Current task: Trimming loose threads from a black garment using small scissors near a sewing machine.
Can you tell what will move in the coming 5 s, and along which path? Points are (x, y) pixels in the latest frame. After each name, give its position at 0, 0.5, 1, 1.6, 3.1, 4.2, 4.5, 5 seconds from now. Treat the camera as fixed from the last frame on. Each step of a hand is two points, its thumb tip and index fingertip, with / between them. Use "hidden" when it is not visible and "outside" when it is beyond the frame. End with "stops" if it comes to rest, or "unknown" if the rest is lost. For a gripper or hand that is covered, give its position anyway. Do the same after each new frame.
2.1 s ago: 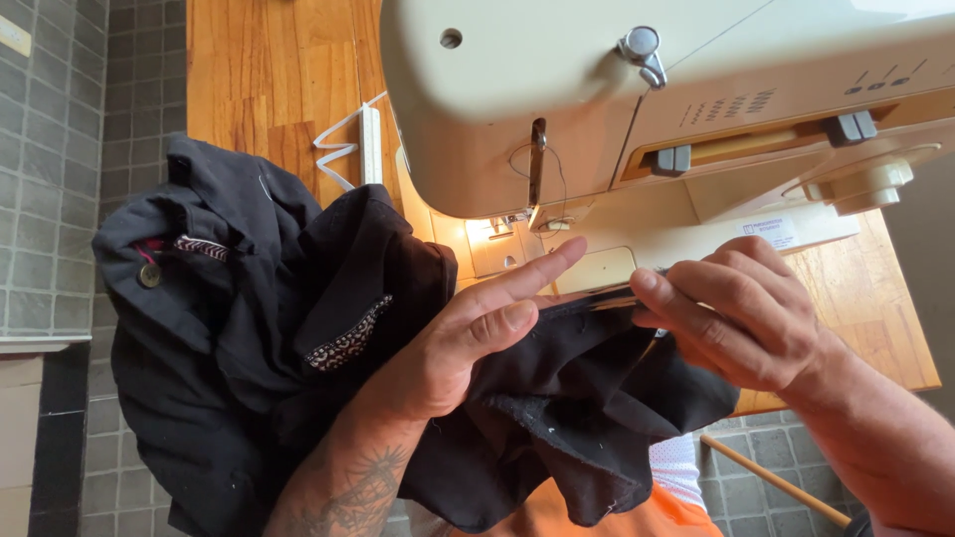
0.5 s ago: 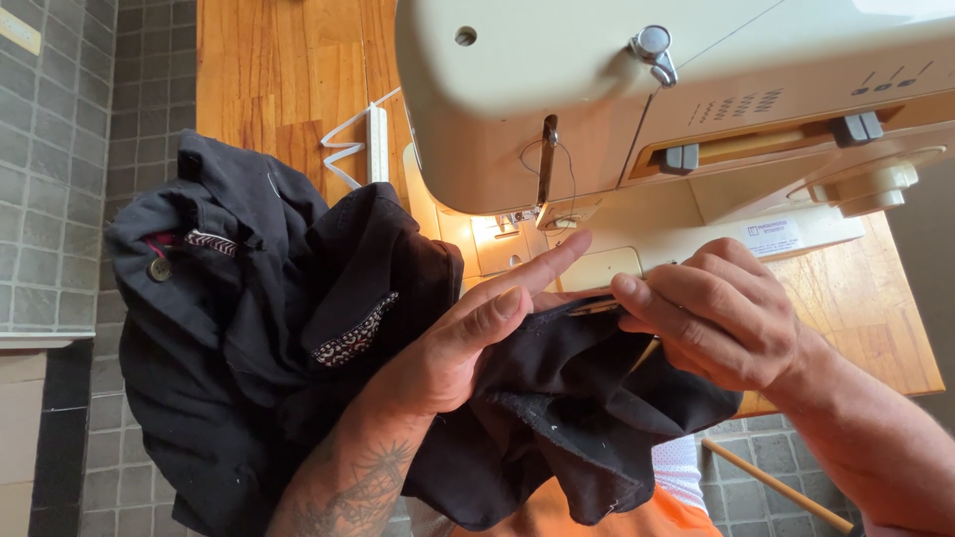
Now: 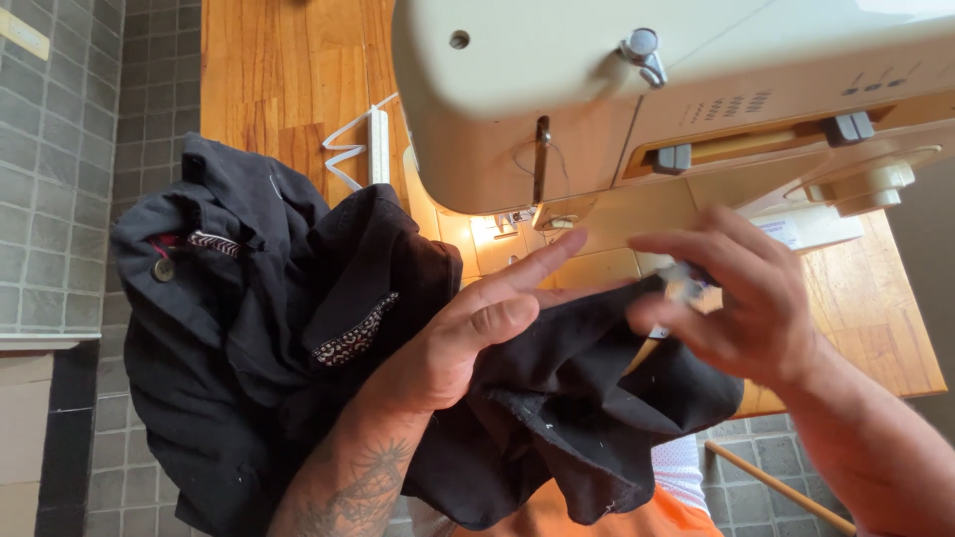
black garment with patterned trim: (386, 337) (351, 290) (414, 289) (421, 286) (401, 300) (396, 301) (378, 306) (342, 302)
small blue-handled thread snips: (686, 280) (842, 260) (723, 279) (649, 281) (634, 295) (625, 291) (625, 285) (609, 288)
left hand: (530, 300)/(589, 234) (567, 362)/(477, 383) (511, 357)/(465, 347) (507, 362)/(468, 358) (486, 365)/(452, 352) (497, 331)/(459, 327) (489, 319)/(453, 316) (561, 293)/(565, 295)
right hand: (637, 318)/(636, 239) (778, 253)/(784, 265) (719, 310)/(718, 250) (654, 298)/(649, 250) (642, 306)/(638, 263) (637, 296)/(637, 264) (628, 288)/(642, 254) (617, 289)/(621, 258)

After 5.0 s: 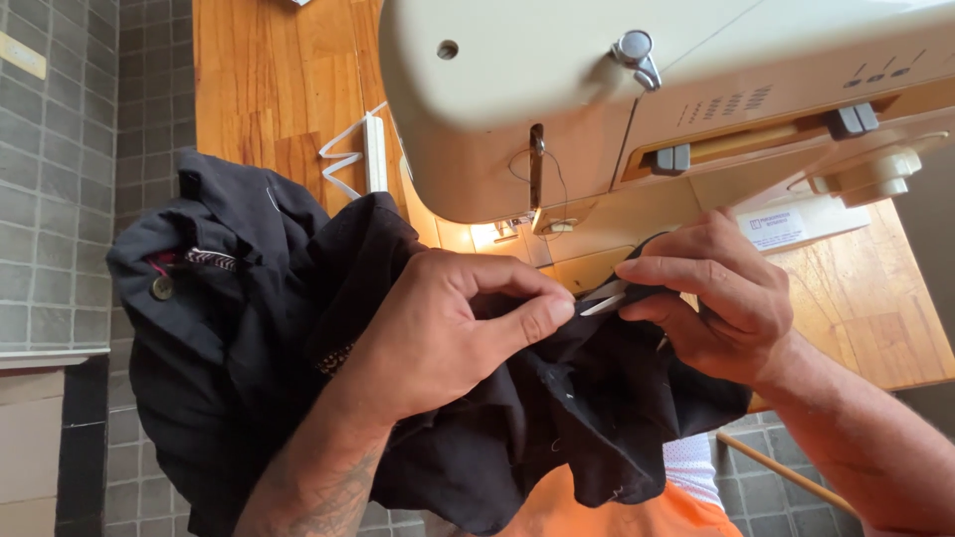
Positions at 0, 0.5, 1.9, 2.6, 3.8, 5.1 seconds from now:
black garment with patterned trim: (346, 321) (345, 311) (411, 383) (427, 400) (442, 396) (437, 390)
small blue-handled thread snips: (618, 297) (614, 297) (653, 352) (649, 479) (642, 458) (682, 455)
left hand: (568, 305)/(572, 306) (553, 288)/(555, 322) (538, 361)/(530, 363) (575, 457)/(573, 447) (596, 463)/(564, 415) (598, 464)/(560, 417)
right hand: (626, 298)/(629, 267) (624, 301)/(623, 270) (647, 370)/(656, 332) (634, 502)/(660, 456) (640, 484)/(648, 445) (671, 477)/(669, 423)

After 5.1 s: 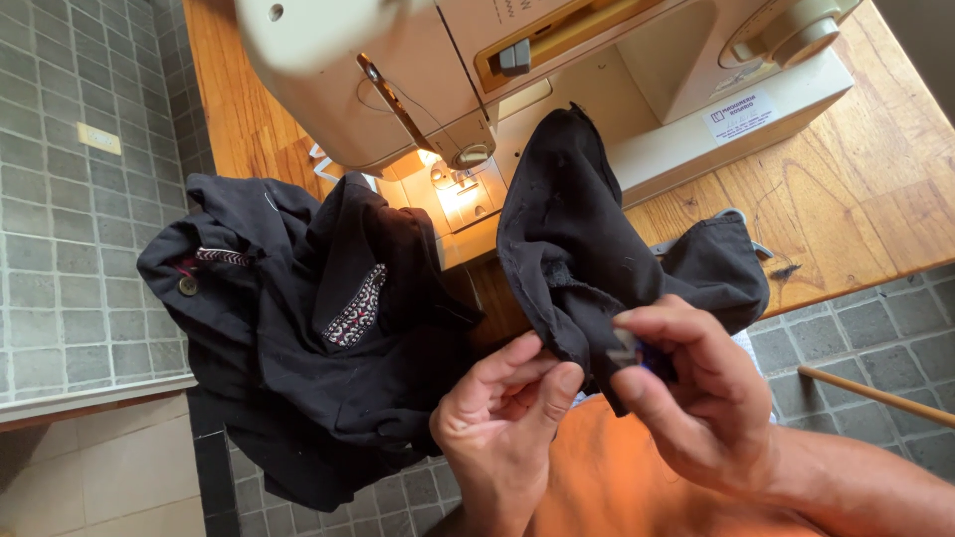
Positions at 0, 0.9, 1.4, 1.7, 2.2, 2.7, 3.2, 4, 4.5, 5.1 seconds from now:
small blue-handled thread snips: (639, 352) (651, 306) (639, 343) (623, 379) (612, 380) (605, 368) (602, 364) (606, 366) stops
left hand: (569, 376)/(534, 342) (592, 373)/(563, 353) (580, 387)/(554, 351) (585, 385)/(554, 356) (592, 383)/(566, 361) (588, 374)/(563, 354) (586, 373)/(564, 354) (588, 372)/(568, 347) (561, 352)/(569, 352) (576, 363)/(581, 366)
right hand: (628, 374)/(624, 325) (615, 297)/(609, 314) (646, 376)/(632, 303) (617, 407)/(613, 358) (613, 407)/(602, 379) (615, 394)/(591, 368) (608, 391)/(588, 372) (613, 389)/(596, 363) (622, 384)/(607, 358) (621, 384)/(605, 355)

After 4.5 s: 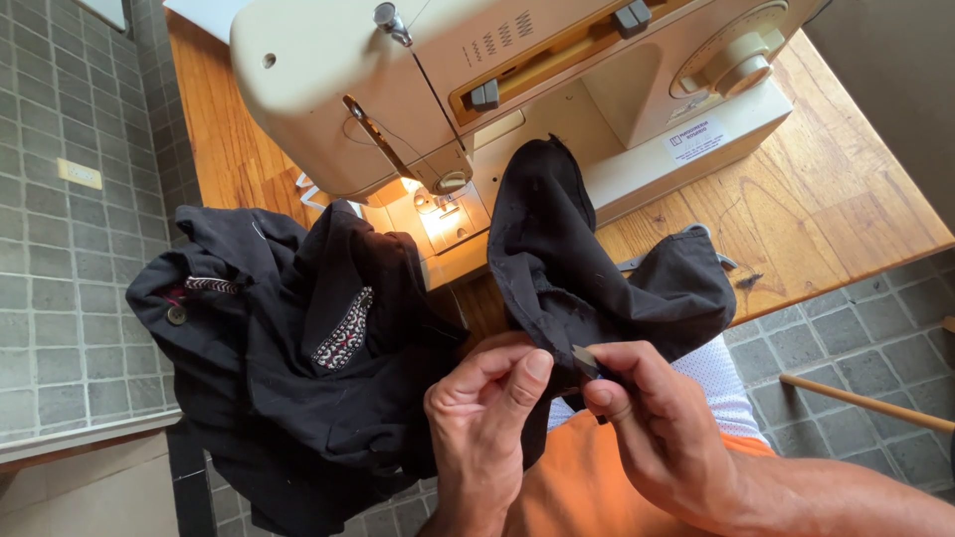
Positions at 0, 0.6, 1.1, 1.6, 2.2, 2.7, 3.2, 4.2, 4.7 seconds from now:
black garment with patterned trim: (403, 355) (404, 354) (402, 352) (402, 352) (400, 352) (399, 353) (398, 352) (397, 349) (363, 366)
small blue-handled thread snips: (594, 367) (590, 368) (598, 364) (593, 355) (590, 354) (588, 355) (605, 352) (622, 358) (579, 331)
left hand: (541, 359)/(549, 360) (556, 368)/(562, 372) (563, 368)/(565, 371) (566, 371)/(569, 368) (563, 370)/(568, 366) (564, 367)/(569, 363) (565, 366)/(568, 363) (522, 349)/(521, 345) (501, 292)/(506, 296)
right hand: (601, 388)/(587, 365) (600, 388)/(584, 362) (608, 385)/(588, 361) (605, 381)/(588, 353) (603, 380)/(587, 353) (601, 382)/(585, 354) (611, 373)/(591, 351) (586, 364)/(573, 333) (543, 334)/(544, 346)

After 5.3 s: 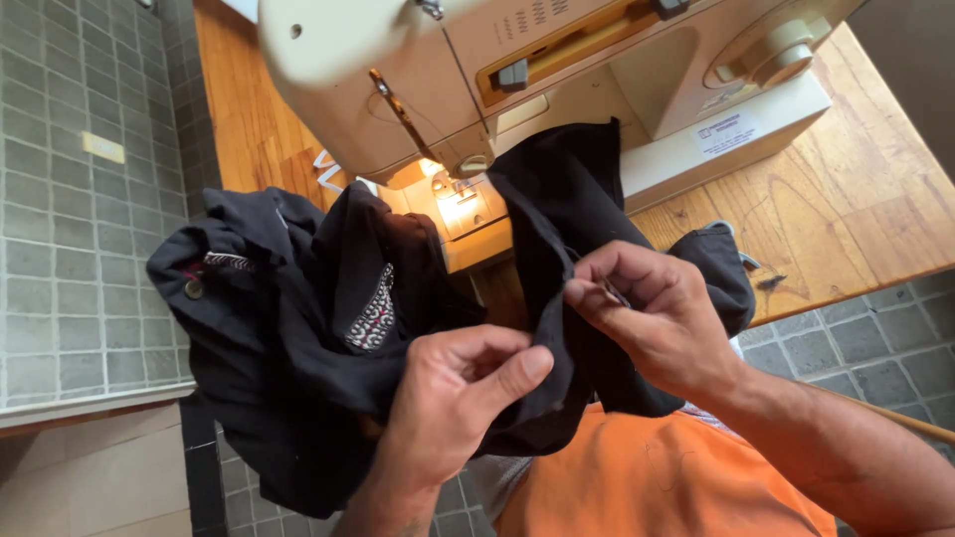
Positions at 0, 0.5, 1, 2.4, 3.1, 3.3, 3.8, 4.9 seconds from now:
black garment with patterned trim: (406, 325) (416, 324) (415, 327) (425, 329) (428, 334) stops
small blue-handled thread snips: (615, 294) (597, 390) (572, 408) (566, 388) (571, 386) (570, 382) (576, 386) (563, 386)
left hand: (547, 356)/(541, 368) (543, 355)/(542, 344) (531, 360)/(533, 358) (536, 362)/(539, 362) (549, 369)/(548, 373) (547, 365)/(550, 374) (553, 377)/(554, 373) (535, 377)/(535, 364)
right hand: (574, 285)/(584, 304) (598, 416)/(597, 366) (578, 438)/(574, 398) (565, 421)/(567, 392) (571, 413)/(576, 395) (573, 411)/(572, 391) (581, 410)/(581, 398) (570, 415)/(566, 387)

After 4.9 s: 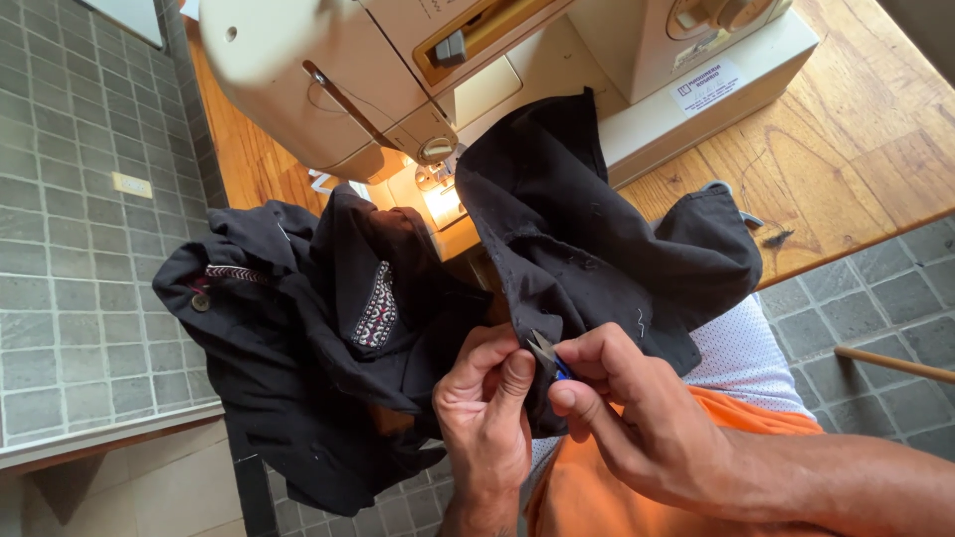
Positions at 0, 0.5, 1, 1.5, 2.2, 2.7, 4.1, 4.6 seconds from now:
small blue-handled thread snips: (555, 365) (553, 355) (564, 361) (566, 355) (567, 349) (583, 350) (577, 319) (567, 331)
left hand: (525, 358)/(525, 345) (528, 358)/(531, 346) (529, 336)/(530, 350) (541, 351)/(539, 344) (548, 352)/(545, 348) (545, 353)/(542, 349) (548, 364)/(549, 357) (545, 365)/(548, 349)
right hand: (563, 394)/(560, 366) (563, 381)/(559, 359) (574, 386)/(572, 359) (576, 383)/(572, 349) (578, 376)/(575, 349) (581, 372)/(570, 333) (583, 344)/(586, 324) (575, 350)/(580, 328)

